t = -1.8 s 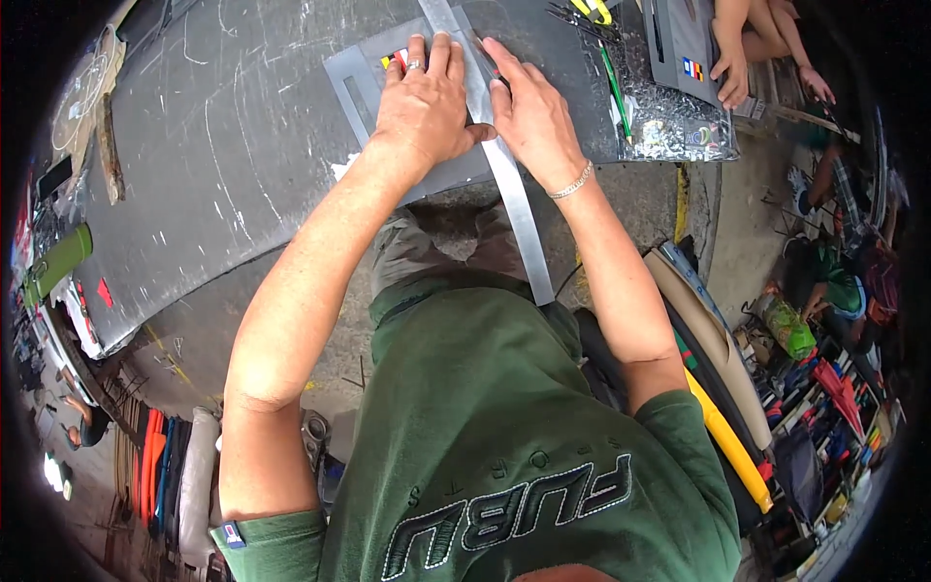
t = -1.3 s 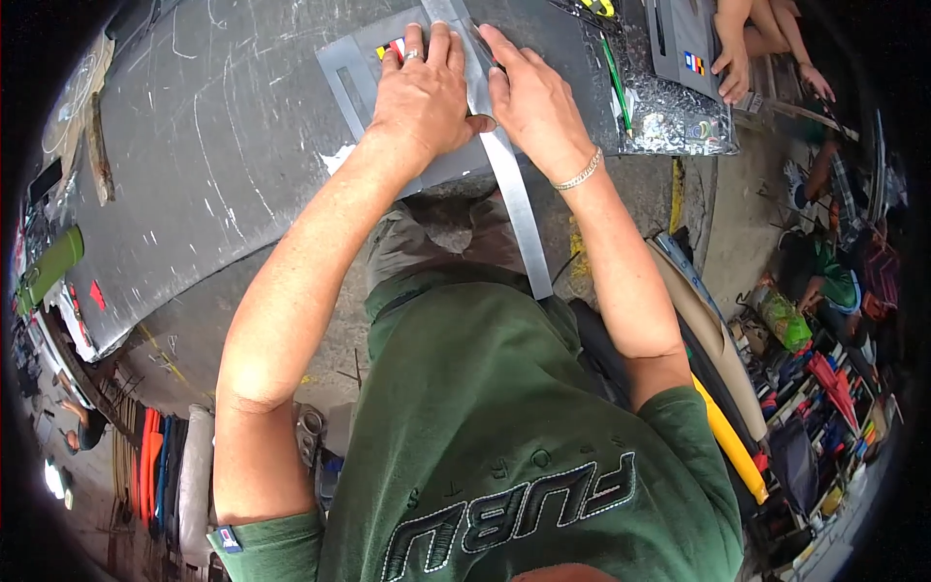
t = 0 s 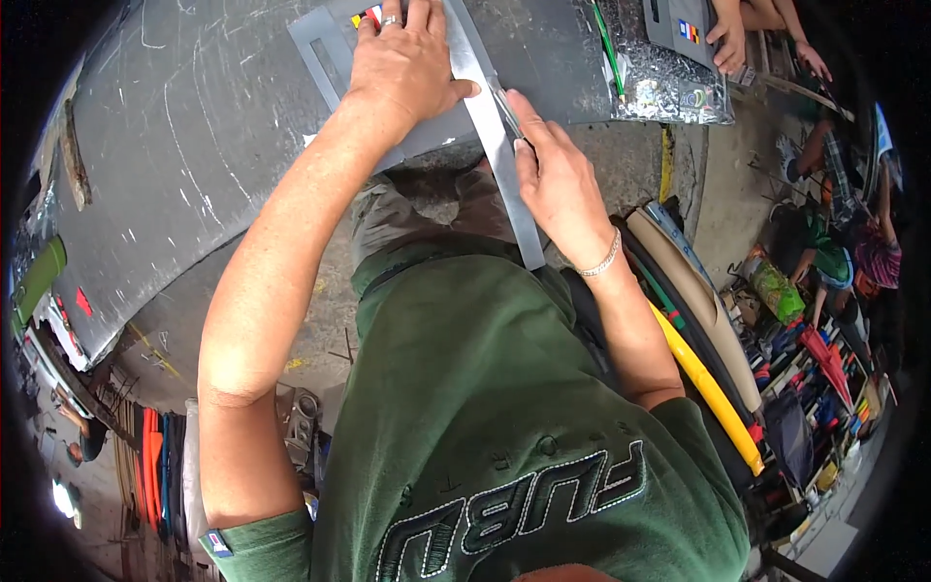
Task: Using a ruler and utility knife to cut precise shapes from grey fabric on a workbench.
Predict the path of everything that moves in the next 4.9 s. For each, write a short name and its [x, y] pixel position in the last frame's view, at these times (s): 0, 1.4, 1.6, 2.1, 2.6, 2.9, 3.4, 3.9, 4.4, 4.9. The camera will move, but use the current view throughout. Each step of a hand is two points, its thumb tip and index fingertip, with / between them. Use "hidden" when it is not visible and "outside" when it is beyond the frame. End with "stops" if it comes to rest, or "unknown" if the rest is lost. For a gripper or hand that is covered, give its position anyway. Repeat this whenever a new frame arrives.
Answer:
long steel ruler: hidden hidden [485, 121] [485, 121] [486, 124] [486, 121] [480, 104] [475, 90] [472, 83] [504, 56]
grey utility knife: [508, 113] [487, 54] [485, 56] [484, 58] [488, 69] [485, 67] [514, 39] [595, 132] [567, 155] [561, 153]
grey fabric panel with colorful flag patch: hidden hidden [398, 78] [398, 78] [400, 78] [401, 80] [401, 68] [404, 58] [400, 54] [406, 59]
right hand: [529, 150]/[521, 99] outside outside outside outside outside outside [608, 190]/[601, 164] [571, 213]/[556, 182] [541, 162]/[556, 176]

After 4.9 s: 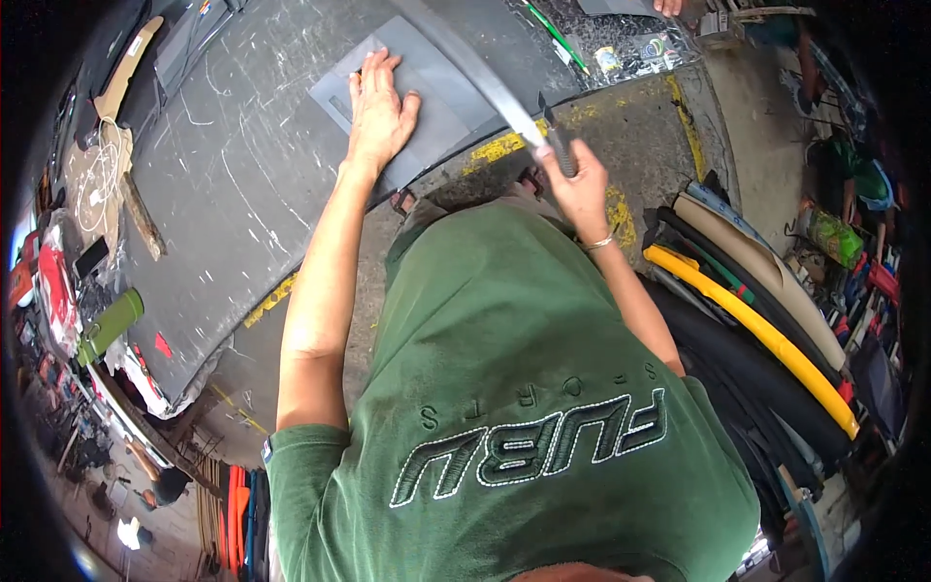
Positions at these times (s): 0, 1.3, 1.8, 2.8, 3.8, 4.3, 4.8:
long steel ruler: [480, 76] [565, 61] [482, 75] [442, 114] [451, 121] stops
grey utility knife: [557, 140] [650, 152] [572, 162] [521, 154] [516, 134] stops
grey fabric panel with colorful flag patch: [407, 102] [463, 64] stops
left hand: [417, 92]/[399, 56] [388, 147]/[330, 123] unknown
right hand: [542, 153]/[563, 162] [632, 144]/[636, 151] [549, 156]/[555, 162] [508, 165]/[518, 168] [493, 146]/[502, 153] stops

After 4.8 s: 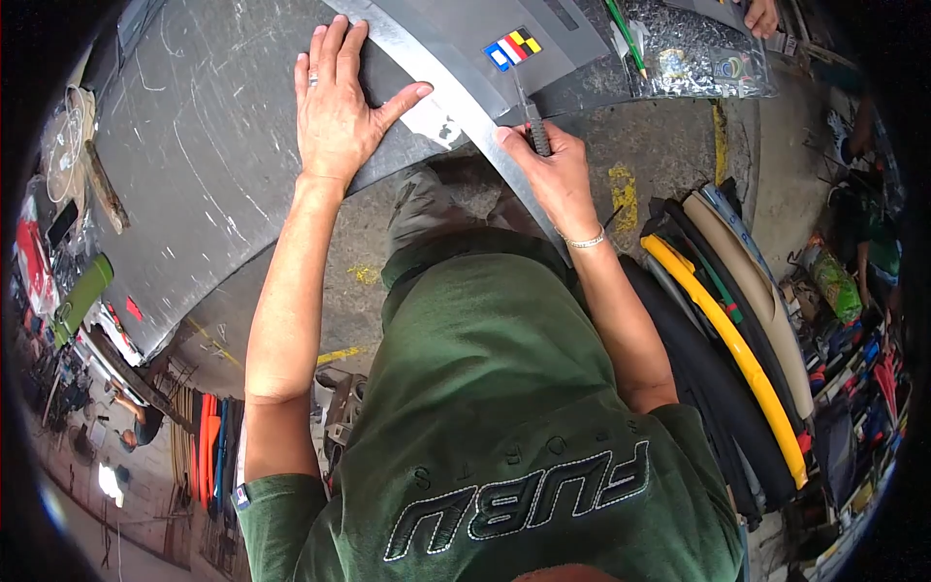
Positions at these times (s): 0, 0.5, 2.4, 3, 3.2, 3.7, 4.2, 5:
long steel ruler: [454, 99] [449, 94] [426, 70] [441, 85] stops

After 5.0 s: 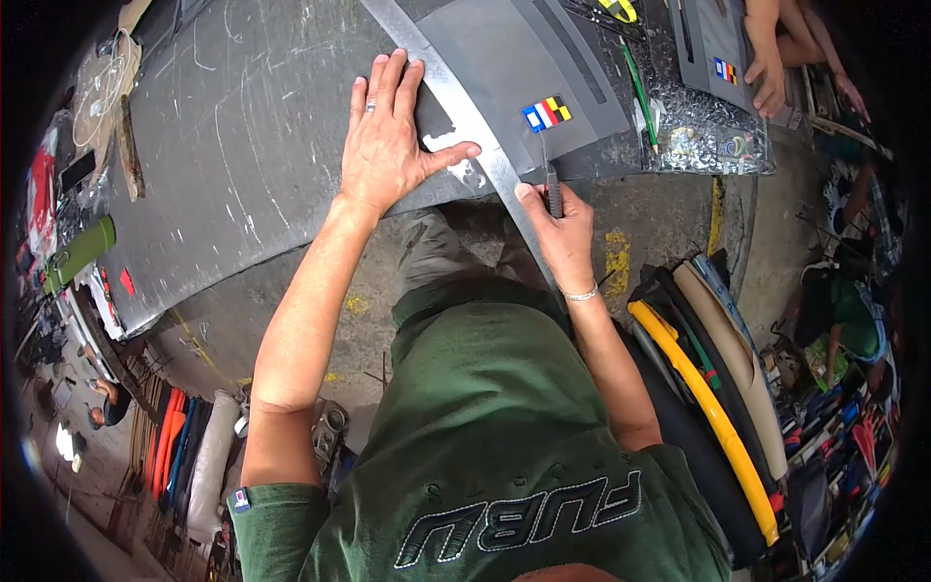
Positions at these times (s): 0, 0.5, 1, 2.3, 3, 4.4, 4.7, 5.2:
long steel ruler: [476, 135] [476, 137] [478, 135] [481, 146] [481, 138] [483, 153] stops
grey utility knife: [553, 186] [553, 187] [553, 185] [532, 159] [537, 157] [525, 143] [532, 143] [534, 144]
left hand: [480, 150]/[420, 62] [480, 150]/[422, 62] [483, 151]/[421, 62] [469, 138]/[409, 46] [474, 142]/[413, 42] [460, 132]/[402, 36] unknown
right hand: [526, 189]/[532, 197] [526, 189]/[533, 199] [527, 189]/[532, 196] [513, 173]/[515, 179] [519, 170]/[520, 178] [511, 168]/[504, 166] stops

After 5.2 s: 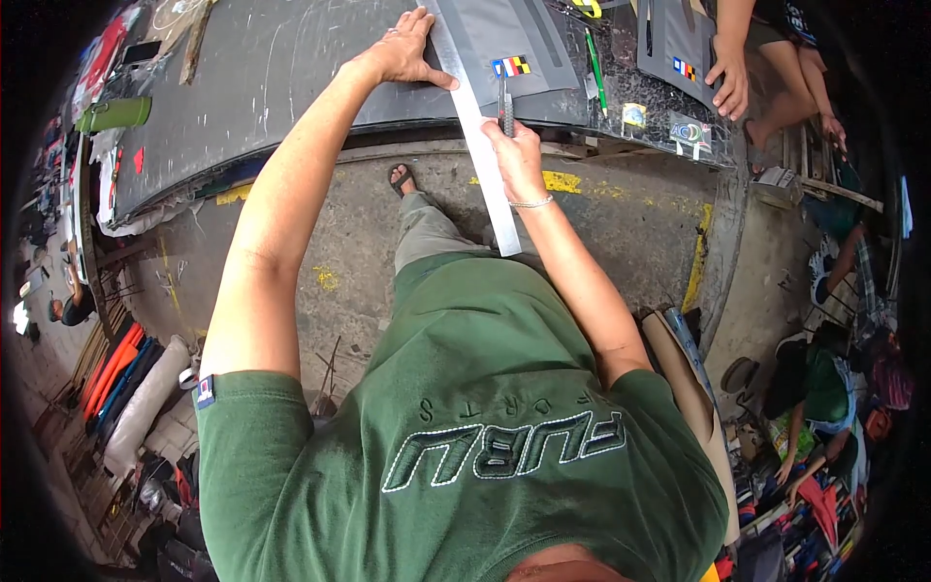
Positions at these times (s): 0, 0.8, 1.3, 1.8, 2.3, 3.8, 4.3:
grey utility knife: [508, 109] [495, 108] [511, 117] [477, 57] [463, 37] [468, 57] [490, 108]
right hand: [488, 123]/[484, 126] [487, 124]/[482, 127] [494, 128]/[496, 133] [486, 81]/[495, 46] [472, 50]/[470, 21] [482, 78]/[476, 47] [503, 136]/[497, 96]

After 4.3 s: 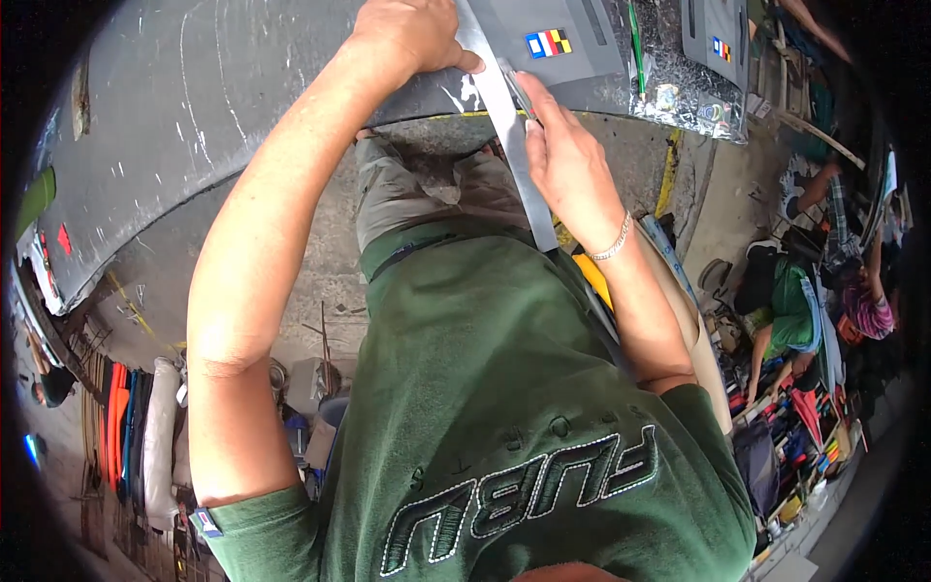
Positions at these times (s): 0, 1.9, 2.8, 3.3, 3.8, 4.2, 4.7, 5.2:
long steel ruler: hidden hidden [502, 104] [489, 105] [510, 76] [475, 55] [471, 49] [450, 36]
grey utility knife: [518, 92] [488, 43] [507, 47] [482, 50] [603, 49] [713, 73] [553, 150] [568, 171]
grey fabric panel with colorful flag patch: [535, 26] [535, 26] [535, 26] [535, 26] [535, 26] [535, 26] [535, 26] [509, 34]
right hand: [537, 129]/[526, 77] outside outside outside outside [723, 122]/[715, 96] [546, 149]/[561, 149] [555, 164]/[563, 156]

